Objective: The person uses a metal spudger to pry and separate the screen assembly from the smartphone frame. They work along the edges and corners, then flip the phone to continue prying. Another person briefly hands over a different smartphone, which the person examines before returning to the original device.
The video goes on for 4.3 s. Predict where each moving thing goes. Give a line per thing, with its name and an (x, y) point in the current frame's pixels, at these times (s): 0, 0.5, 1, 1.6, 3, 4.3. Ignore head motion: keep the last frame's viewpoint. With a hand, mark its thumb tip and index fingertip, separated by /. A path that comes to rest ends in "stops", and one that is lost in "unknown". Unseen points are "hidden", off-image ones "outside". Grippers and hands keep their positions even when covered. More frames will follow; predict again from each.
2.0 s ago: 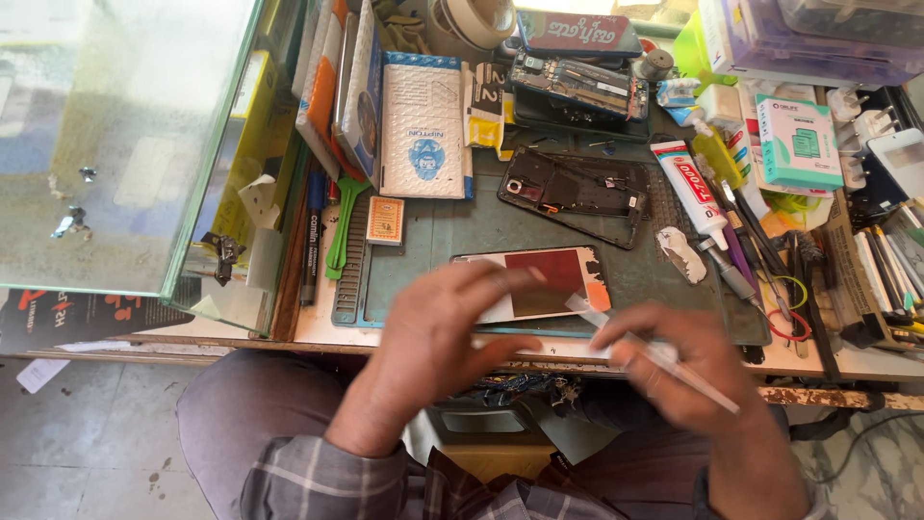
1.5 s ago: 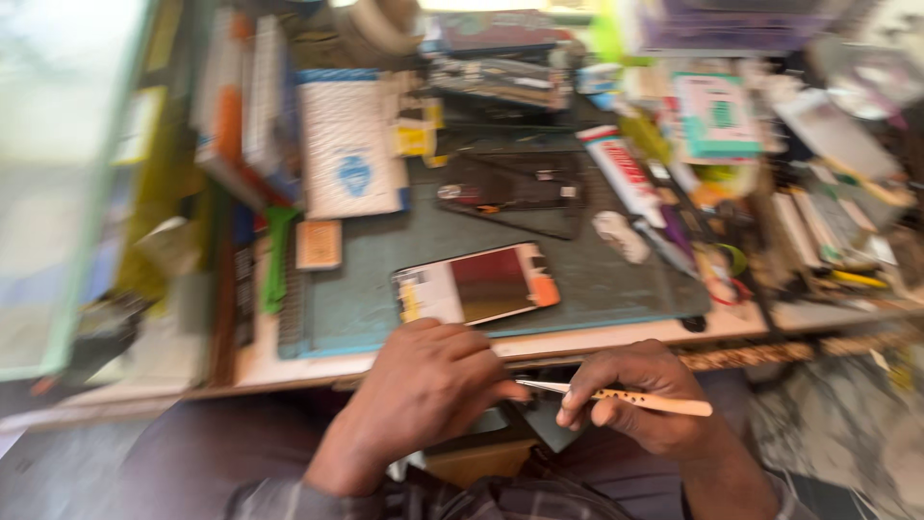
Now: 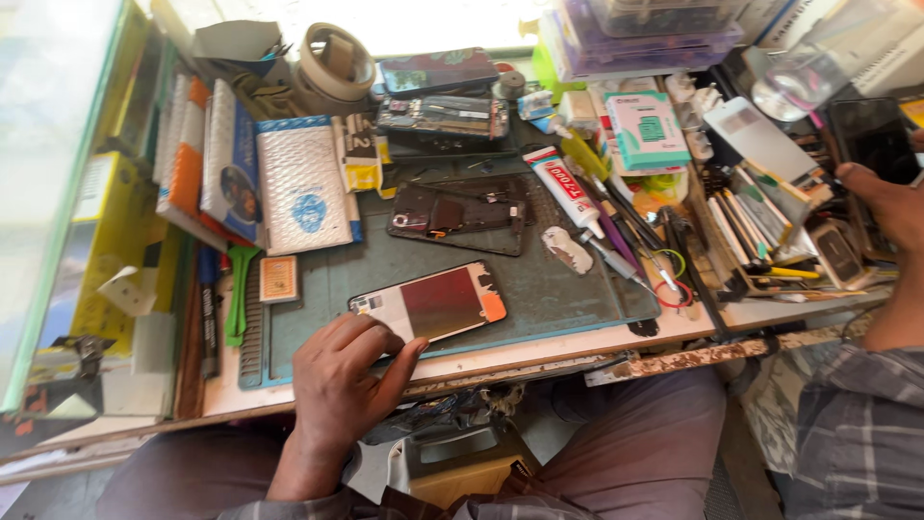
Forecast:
metal tweezers: (859, 197) (748, 233) (613, 277) (452, 286) (471, 290) (484, 281)
left hand: (420, 341)/(393, 353) (408, 337)/(382, 349) (416, 359)/(357, 277) (408, 356)/(359, 283) (407, 359)/(358, 294) (409, 356)/(362, 291)
right hand: (837, 161)/(881, 140) (838, 150)/(819, 160) (568, 266)/(564, 248) (413, 289)/(413, 274) (428, 285)/(434, 273) (440, 277)/(446, 271)

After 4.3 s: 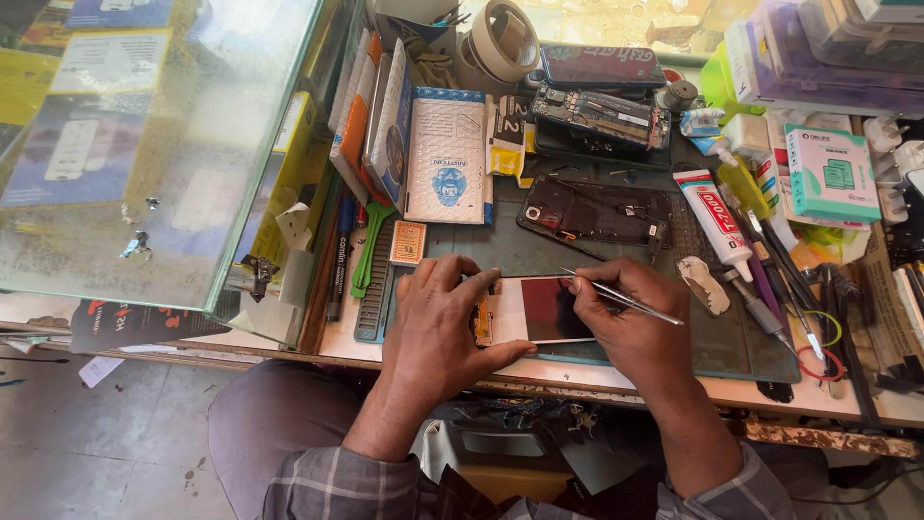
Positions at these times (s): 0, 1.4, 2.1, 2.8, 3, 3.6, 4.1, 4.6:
metal tweezers: (624, 298) (672, 285) (643, 276) (612, 278) (619, 282) (643, 292) (661, 303) (652, 304)
left hand: (529, 354)/(494, 277) (532, 348)/(496, 272) (529, 351)/(497, 270) (529, 354)/(496, 277) (529, 354)/(493, 275) (534, 350)/(501, 276) (535, 351)/(502, 274) (546, 357)/(514, 268)
right hand: (577, 282)/(583, 277) (621, 276)/(624, 270) (591, 275)/(596, 267) (562, 277)/(568, 268) (566, 275)/(579, 269) (596, 277)/(609, 276) (607, 280)/(616, 275) (602, 292)/(603, 277)

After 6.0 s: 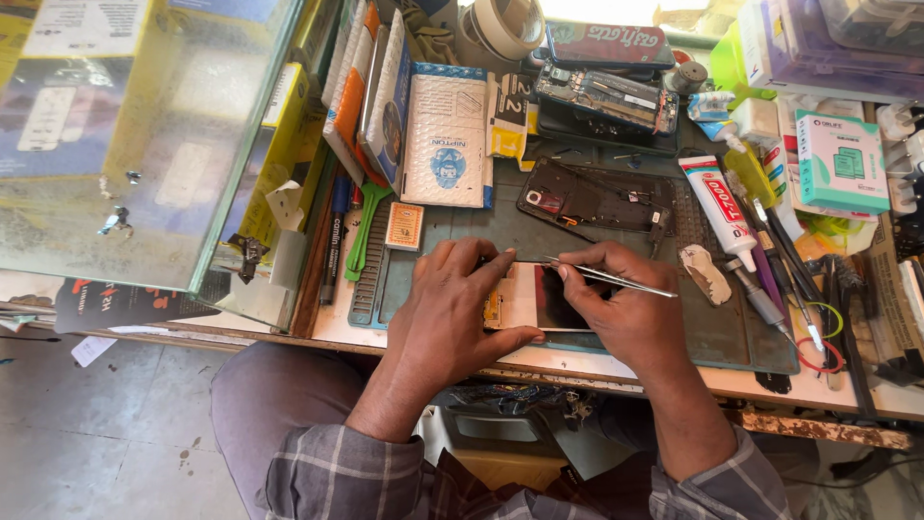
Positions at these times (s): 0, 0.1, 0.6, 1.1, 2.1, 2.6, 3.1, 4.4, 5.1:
metal tweezers: (612, 279) (609, 281) (612, 281) (618, 284) (614, 296) (601, 312) (612, 304) (606, 316) (623, 314)
right hand: (562, 270)/(567, 260) (562, 271)/(568, 262) (563, 270)/(566, 262) (567, 270)/(576, 265) (565, 286)/(567, 268) (557, 292)/(562, 277) (564, 283)/(571, 271) (563, 290)/(571, 279) (578, 288)/(585, 277)

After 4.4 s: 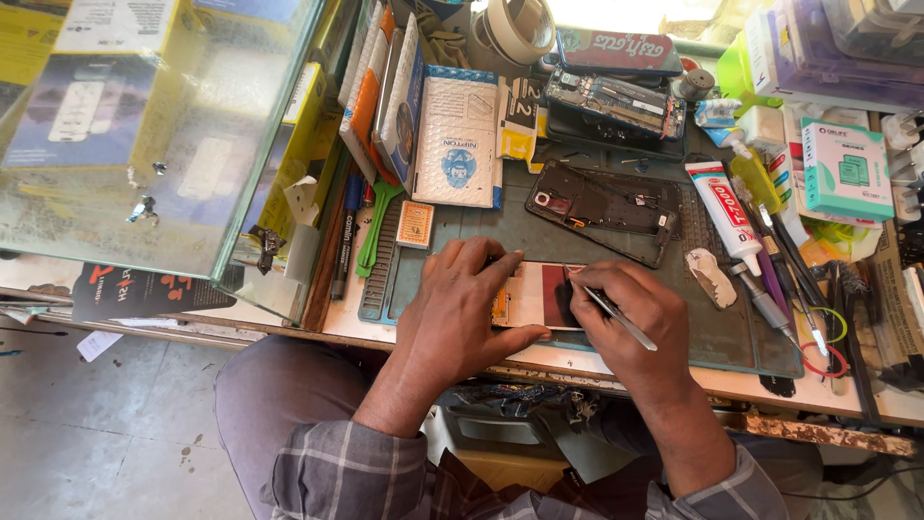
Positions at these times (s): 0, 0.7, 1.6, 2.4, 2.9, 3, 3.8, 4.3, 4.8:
metal tweezers: (615, 313) (631, 312) (659, 305) (654, 288) (639, 282) (635, 278) (663, 290) (695, 324) (690, 296)
phone screen assembly with dark red backing: (559, 296) (557, 297) (558, 297) (559, 296) (558, 295) (559, 294) (563, 297) (579, 312) (573, 300)
left hand: (543, 337)/(515, 253) (539, 336)/(513, 258) (542, 337)/(513, 256) (546, 339)/(517, 256) (544, 338)/(516, 257) (545, 336)/(517, 254) (552, 336)/(521, 247) (609, 297)/(604, 287) (554, 304)/(547, 262)
right hand: (573, 288)/(581, 277) (588, 286)/(595, 276) (614, 284)/(621, 274) (600, 280)/(601, 266) (587, 277)/(589, 263) (584, 276)/(585, 261) (605, 286)/(610, 272) (621, 314)/(626, 298) (630, 273)/(636, 245)

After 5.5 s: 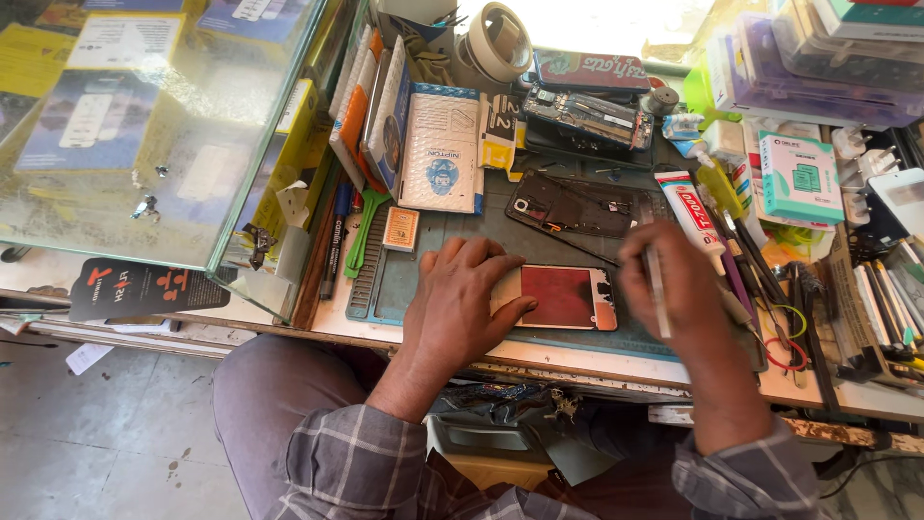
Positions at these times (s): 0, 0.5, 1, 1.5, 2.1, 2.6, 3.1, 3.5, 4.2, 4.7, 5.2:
metal tweezers: (655, 286) (586, 271) (620, 290) (618, 278) (621, 276) (620, 276) (614, 275) (616, 277) (604, 280) (601, 279) (608, 283)
left hand: (531, 305)/(517, 260) (500, 275)/(492, 218) (543, 330)/(506, 257) (541, 337)/(504, 256) stops
right hand: (629, 258)/(634, 248) (546, 265)/(566, 256) (579, 279)/(574, 259) (576, 280)/(577, 264) (576, 272)/(575, 266) (575, 273)/(577, 269) (566, 272)/(565, 263) (568, 274)/(570, 267) (558, 278)/(559, 269) (555, 276)/(556, 268) (562, 277)/(564, 267)

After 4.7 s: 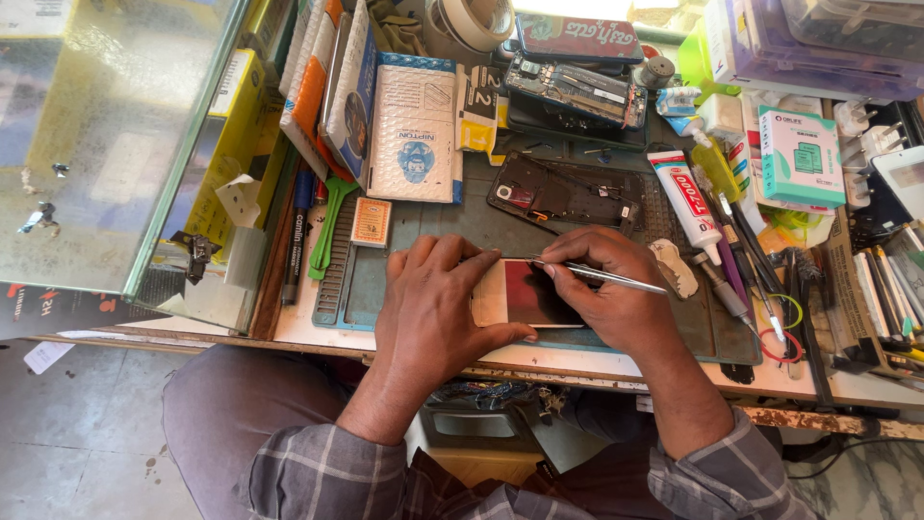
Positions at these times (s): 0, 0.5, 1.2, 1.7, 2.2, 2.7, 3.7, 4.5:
metal tweezers: (601, 274) (608, 279) (629, 278) (575, 278) (578, 285) (614, 267) (584, 266) (577, 267)
right hand: (549, 271)/(550, 262) (557, 271)/(559, 260) (578, 265)/(578, 255) (546, 260)/(557, 247) (548, 252)/(559, 242) (569, 239)/(569, 225) (556, 255)/(551, 242) (547, 256)/(547, 243)

